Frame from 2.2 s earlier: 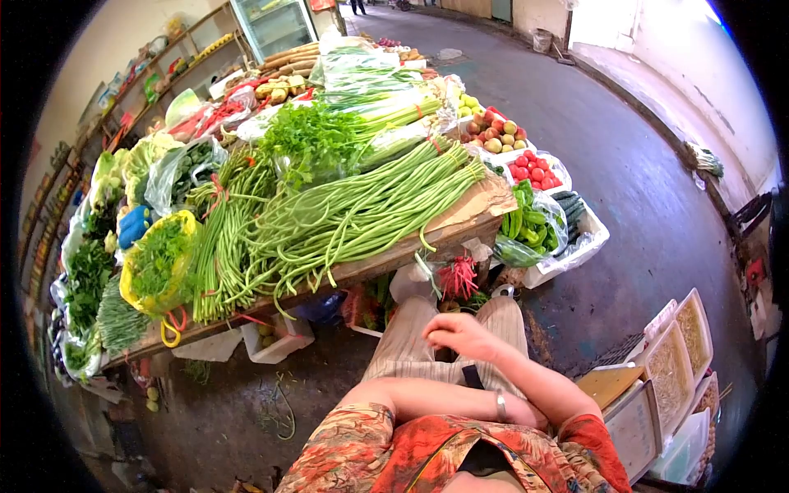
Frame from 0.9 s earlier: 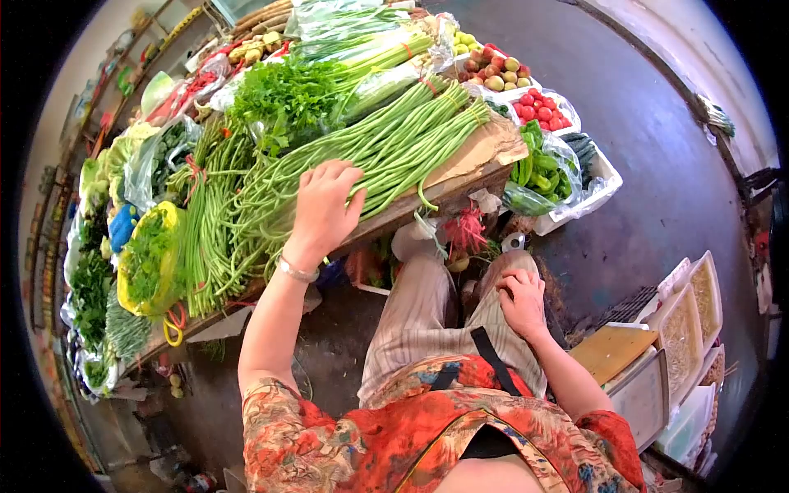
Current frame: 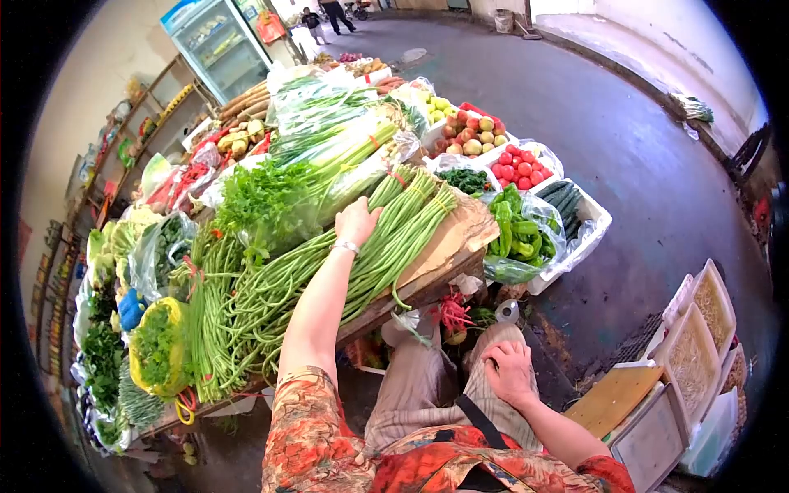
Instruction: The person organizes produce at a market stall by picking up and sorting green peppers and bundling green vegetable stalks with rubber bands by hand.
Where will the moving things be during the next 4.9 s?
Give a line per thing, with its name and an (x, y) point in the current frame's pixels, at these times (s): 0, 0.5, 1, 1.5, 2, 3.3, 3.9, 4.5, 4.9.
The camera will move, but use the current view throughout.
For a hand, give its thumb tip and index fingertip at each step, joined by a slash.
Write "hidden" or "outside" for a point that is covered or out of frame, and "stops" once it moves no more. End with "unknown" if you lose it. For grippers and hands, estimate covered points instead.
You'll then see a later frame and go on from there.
bundle of long green beans: (335, 240) (347, 233) (359, 253) (358, 257) (346, 257) stops
left hand: (381, 209)/(364, 205) (378, 201)/(371, 193) (395, 229)/(382, 210) (404, 270)/(378, 219) (403, 309)/(411, 284) (351, 321)/(349, 321) (260, 398)/(252, 390) (243, 399)/(238, 397) (208, 390)/(198, 383)
right hand: (491, 363)/(489, 360) (490, 363)/(489, 360) (489, 361)/(488, 359) (490, 362)/(488, 360) (491, 365)/(490, 362) (381, 313)/(365, 290) (311, 342)/(292, 323) (317, 343)/(296, 326) unknown

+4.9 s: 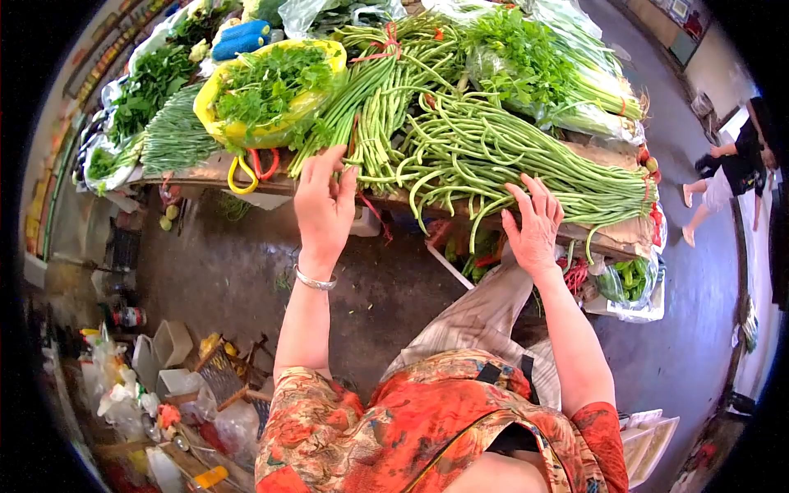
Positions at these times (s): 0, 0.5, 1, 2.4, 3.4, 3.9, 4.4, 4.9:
bundle of green garlic scapes: (354, 96) (354, 96) (354, 96) (354, 96) (356, 89) (377, 98) (365, 102) (356, 105)
left hand: (349, 171)/(341, 154) (333, 184)/(336, 170) (332, 183)/(339, 170) (314, 202)/(308, 200) (365, 98)/(344, 88) (383, 115)/(379, 98) (358, 81)/(355, 69) (361, 79)/(349, 69)

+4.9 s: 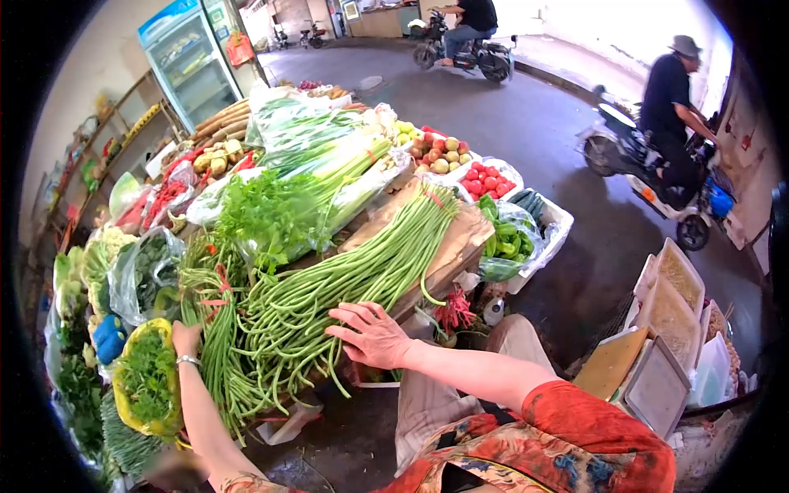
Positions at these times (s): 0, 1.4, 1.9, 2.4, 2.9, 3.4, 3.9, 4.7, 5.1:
bundle of green garlic scapes: (212, 343) (422, 358) (499, 368) (515, 360) (522, 364) (523, 371) (505, 369) (533, 330) (492, 337)
red plastic tie ribbon: hidden (334, 385) (420, 399) (439, 423) hidden hidden hidden (446, 270) (486, 242)
left hand: (197, 326)/(185, 323) (499, 353)/(506, 337) (513, 368)/(532, 326) (488, 389)/(489, 363) (498, 411)/(496, 384) (515, 409)/(516, 385) (506, 383)/(505, 358) (523, 374)/(511, 348) (539, 347)/(526, 306)
right hand: (350, 346)/(331, 329) (522, 312)/(483, 304) (549, 330)/(526, 326) (537, 342)/(515, 334) (536, 340)/(516, 338) (527, 354)/(507, 355) (527, 370)/(515, 360) (548, 359)/(548, 339) (471, 406)/(459, 380)

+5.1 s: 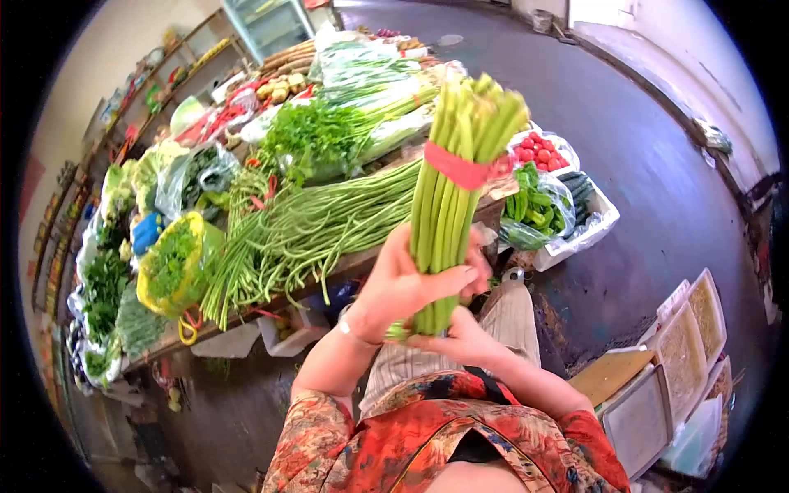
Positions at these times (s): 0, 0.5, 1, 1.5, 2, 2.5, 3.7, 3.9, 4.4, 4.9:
bundle of green garlic scapes: (438, 259) (434, 315) (436, 319) (440, 321) (441, 326) (413, 331) (376, 344) (358, 341) (363, 337) (353, 345)
red plastic tie ribbon: (456, 168) (465, 265) (470, 266) (474, 268) (481, 270) (480, 288) (548, 270) (549, 269) (521, 140) (350, 210)
left hand: (471, 277)/(472, 232) (457, 330)/(458, 312) (459, 327)/(458, 308) (464, 328)/(459, 311) (466, 323)/(455, 304) (446, 324)/(441, 306) (404, 345)/(399, 323) (383, 344)/(376, 324) (383, 343)/(377, 322) (373, 348)/(366, 330)
right hand: (420, 338)/(420, 309) (489, 273)/(486, 268) (513, 281)/(505, 275) (500, 275)/(502, 267) (500, 281)/(505, 278) (497, 303)/(498, 300) (609, 253)/(606, 255) (638, 247)/(635, 248) (513, 108)/(513, 100) (382, 201)/(378, 187)

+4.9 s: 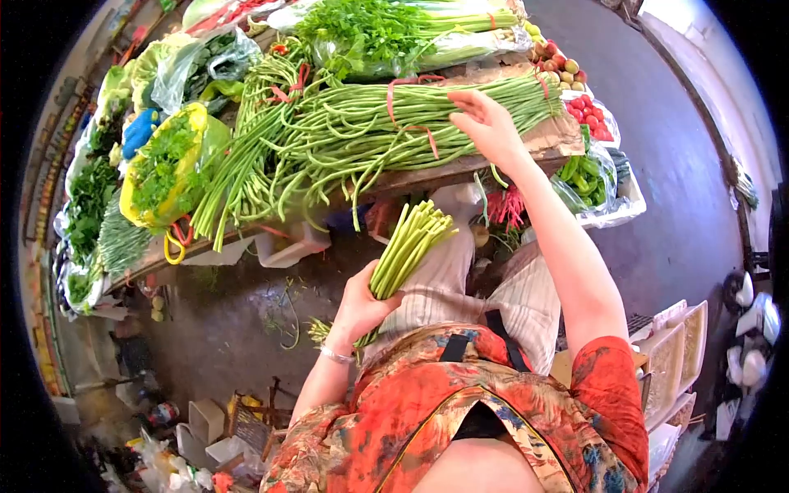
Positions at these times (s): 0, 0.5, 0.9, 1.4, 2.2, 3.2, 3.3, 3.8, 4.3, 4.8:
bundle of green garlic scapes: (380, 286) (438, 266) (471, 276) (462, 284) (456, 286) (471, 296) (473, 299) (473, 300) (475, 305) (475, 307)
left hand: (404, 294)/(397, 270) (462, 279)/(454, 249) (487, 298)/(479, 250) (457, 303)/(458, 268) (460, 301)/(458, 271) (477, 311)/(475, 281) (477, 312)/(477, 283) (480, 315)/(478, 285) stops
right hand: (452, 119)/(448, 101) (474, 257)/(465, 207) (510, 243)/(501, 214) (520, 242)/(508, 207) (507, 255)/(494, 222) (506, 284)/(509, 277) (507, 286)/(509, 280) (524, 273)/(522, 269) (511, 281)/(511, 277) (511, 284)/(512, 278)

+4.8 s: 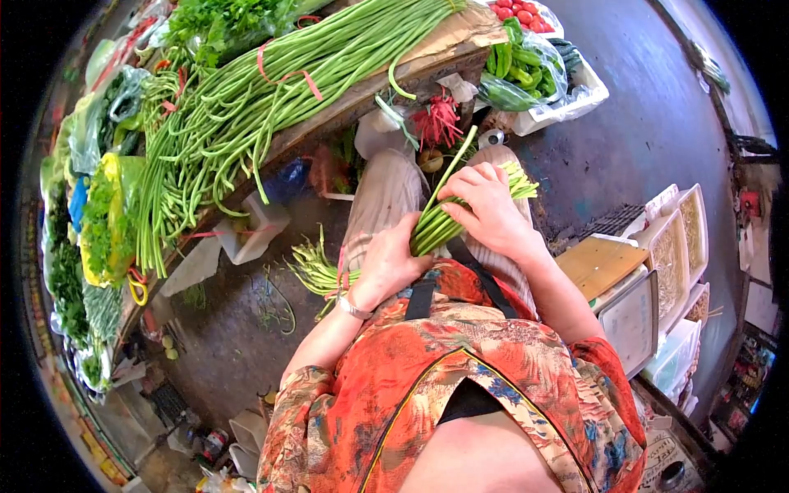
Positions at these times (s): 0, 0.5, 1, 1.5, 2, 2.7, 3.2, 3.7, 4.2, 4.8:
bundle of green garlic scapes: (417, 243) (408, 242) (400, 254) (402, 251) (401, 253) (401, 241) (404, 238) (409, 237) (411, 240) (403, 230)
left hand: (432, 255)/(422, 219) (432, 257)/(423, 220) (427, 257)/(418, 222) (429, 259)/(416, 222) (428, 261)/(418, 227) (418, 253)/(412, 217) (425, 252)/(411, 219) (426, 253)/(414, 221) (428, 254)/(416, 221) (417, 244)/(407, 209)
right hand: (449, 206)/(449, 199) (459, 194)/(457, 192) (447, 218)/(447, 211) (444, 213)/(442, 210) (454, 227)/(442, 221) (513, 172)/(517, 168) (486, 315)/(452, 297) (518, 447)/(458, 464) (529, 425)/(487, 429) (534, 423)/(490, 430)

